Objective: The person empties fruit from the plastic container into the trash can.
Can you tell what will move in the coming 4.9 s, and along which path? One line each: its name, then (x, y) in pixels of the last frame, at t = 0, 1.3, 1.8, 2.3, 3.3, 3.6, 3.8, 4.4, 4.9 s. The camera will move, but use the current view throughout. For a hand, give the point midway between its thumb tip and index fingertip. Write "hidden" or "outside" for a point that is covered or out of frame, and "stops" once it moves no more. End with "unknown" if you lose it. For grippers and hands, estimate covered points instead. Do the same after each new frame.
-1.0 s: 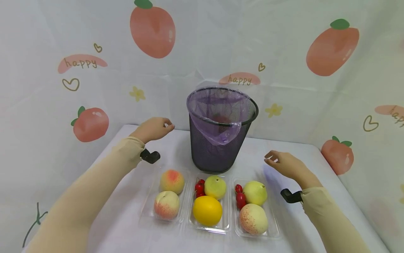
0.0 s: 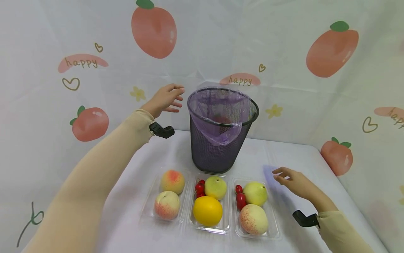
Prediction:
left hand: (182, 88) (191, 93) (190, 97) stops
right hand: (272, 178) (271, 193) (268, 198) (267, 200) (267, 202) (267, 201) (267, 201) (266, 198) (267, 197)

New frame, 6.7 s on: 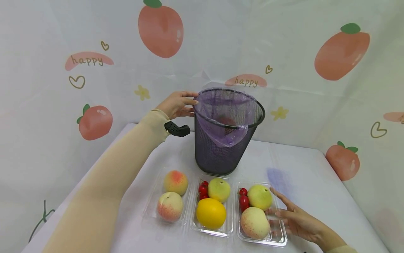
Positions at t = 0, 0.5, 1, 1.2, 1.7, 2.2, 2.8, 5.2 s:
clear plastic container: (261, 214) (264, 212) (268, 208) (270, 205) (275, 198) (279, 191) (283, 184) hidden
pale peach with red speckles: (255, 223) (259, 222) (263, 216) (265, 214) (269, 207) (272, 200) (277, 192) hidden
yellow-green pear: (259, 197) (262, 196) (267, 192) (269, 189) (274, 182) (277, 175) (281, 167) hidden
bunch of red cherries: (244, 200) (247, 198) (251, 193) (253, 190) (256, 183) (259, 177) (262, 170) hidden
right hand: (275, 202) (278, 202) (282, 199) (285, 196) (290, 190) (294, 183) (298, 174) unknown

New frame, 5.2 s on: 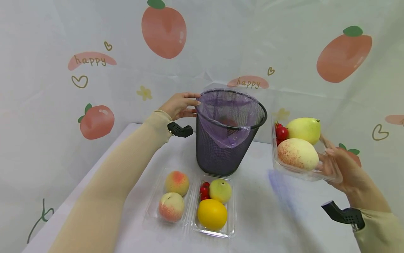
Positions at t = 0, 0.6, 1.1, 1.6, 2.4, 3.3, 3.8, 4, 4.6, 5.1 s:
clear plastic container: hidden (304, 139) (303, 132) (300, 127) (295, 117) (291, 107) (282, 102) (279, 101) (274, 97) (268, 95)
pale peach with red speckles: hidden (296, 144) (295, 136) (292, 130) (286, 119) (281, 108) (273, 103) (270, 102) (266, 98) (261, 97)
yellow-green pear: hidden (303, 120) (302, 113) (301, 108) (297, 99) (295, 88) (287, 85) (285, 83) (280, 79) (276, 77)
bunch of red cherries: hidden (280, 122) (278, 115) (277, 111) (273, 103) (272, 92) (265, 88) (263, 86) (259, 83) (255, 83)

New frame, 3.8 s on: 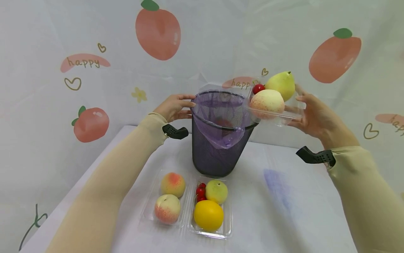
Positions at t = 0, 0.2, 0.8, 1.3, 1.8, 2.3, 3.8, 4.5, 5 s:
clear plastic container: (276, 103) (273, 102) (268, 98) (262, 96) (256, 96) (251, 96) (247, 97) stops
pale peach with red speckles: (267, 104) (264, 103) (260, 99) (255, 98) (251, 98) (248, 99) (244, 102) (241, 104) (240, 105)
yellow-green pear: (280, 86) (278, 84) (274, 80) (269, 79) (264, 79) (260, 79) (253, 80) (249, 81) (247, 82)
bunch of red cherries: (259, 89) (256, 88) (253, 84) (249, 84) (245, 85) (242, 86) (238, 90) (236, 91) (235, 93)
right hand: (292, 87) (290, 85) (288, 80) (283, 78) (277, 77) (272, 75) (263, 75) (259, 76) (257, 76)

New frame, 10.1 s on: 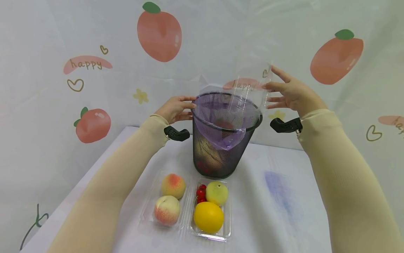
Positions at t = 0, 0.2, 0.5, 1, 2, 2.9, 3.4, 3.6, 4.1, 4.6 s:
clear plastic container: (249, 96) (250, 96) (252, 96) (257, 95) (285, 100) (295, 117) (296, 125) (293, 130) (289, 142) (279, 152)
right hand: (265, 73) (268, 73) (270, 75) (277, 78) (302, 88) (318, 108) (317, 118) (315, 122) (306, 133) (293, 144)

